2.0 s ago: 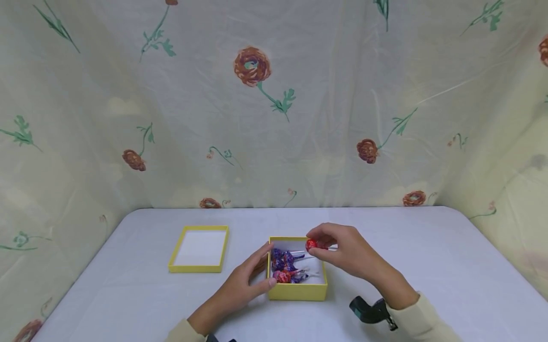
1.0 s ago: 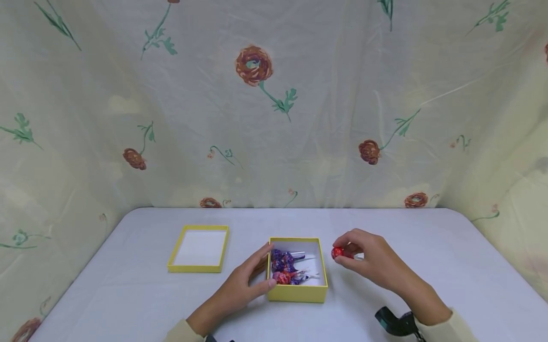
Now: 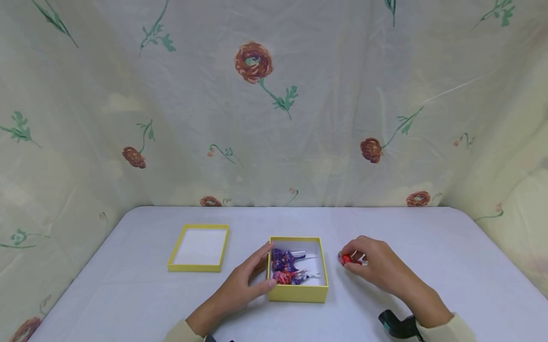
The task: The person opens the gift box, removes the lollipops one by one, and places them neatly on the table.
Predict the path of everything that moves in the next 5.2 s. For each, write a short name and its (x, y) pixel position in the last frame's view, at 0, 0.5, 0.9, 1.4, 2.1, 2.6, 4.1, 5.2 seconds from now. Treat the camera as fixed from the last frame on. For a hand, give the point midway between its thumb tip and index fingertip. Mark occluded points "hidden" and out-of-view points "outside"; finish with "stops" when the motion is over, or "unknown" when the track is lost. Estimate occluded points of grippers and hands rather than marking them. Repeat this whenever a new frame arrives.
right hand: (343, 255) (344, 259) (345, 260) (346, 262) (345, 261) (346, 260) (337, 249) (300, 250)

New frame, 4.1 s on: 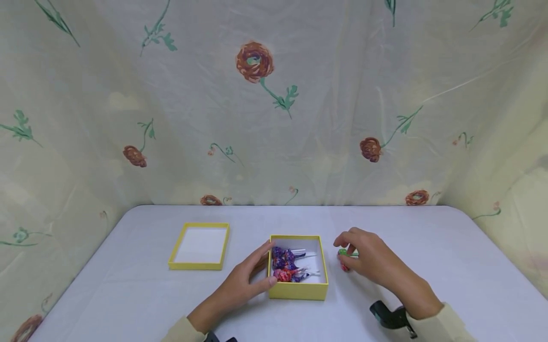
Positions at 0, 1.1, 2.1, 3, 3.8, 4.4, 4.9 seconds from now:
pink and red lollipop: (286, 276) (286, 276) (286, 276) (285, 275) (286, 271) (291, 261) (298, 253)
right hand: (337, 247) (300, 248) (289, 264) (290, 268) (291, 264) (295, 256) (300, 247)

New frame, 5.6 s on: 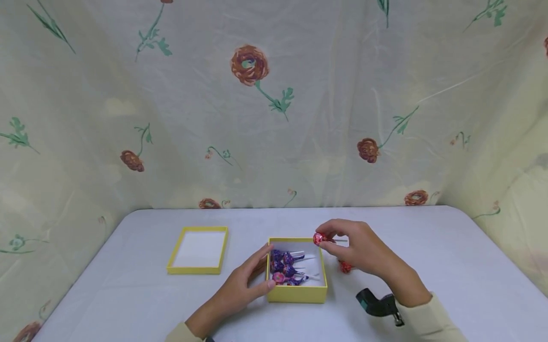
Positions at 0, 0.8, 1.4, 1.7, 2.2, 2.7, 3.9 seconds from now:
pink and red lollipop: (319, 238) (336, 234) (338, 239) (339, 241) (339, 242) stops
right hand: (321, 235) (335, 230) (338, 234) (337, 236) (337, 238) stops

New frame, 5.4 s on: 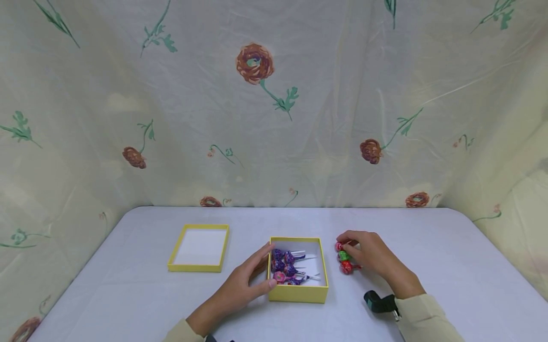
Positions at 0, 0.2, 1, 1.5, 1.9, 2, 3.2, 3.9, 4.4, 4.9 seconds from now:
right hand: (341, 240) (341, 239) (333, 231) (323, 231) (310, 237) (307, 239) (291, 261) stops

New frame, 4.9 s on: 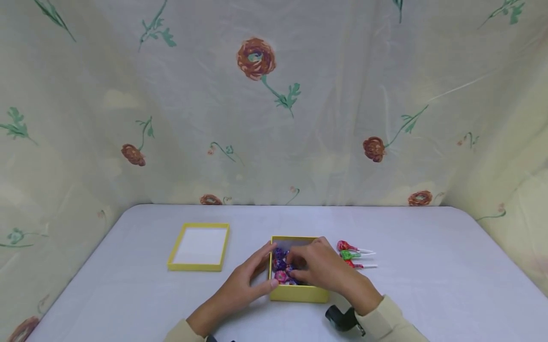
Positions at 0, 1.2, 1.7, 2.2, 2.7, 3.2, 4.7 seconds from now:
purple lollipop: (289, 268) (290, 260) (293, 253) (299, 243) (312, 235) (324, 228) (341, 230)
right hand: (293, 264) (292, 255) (293, 247) (302, 238) (313, 232) (324, 226) (340, 227)

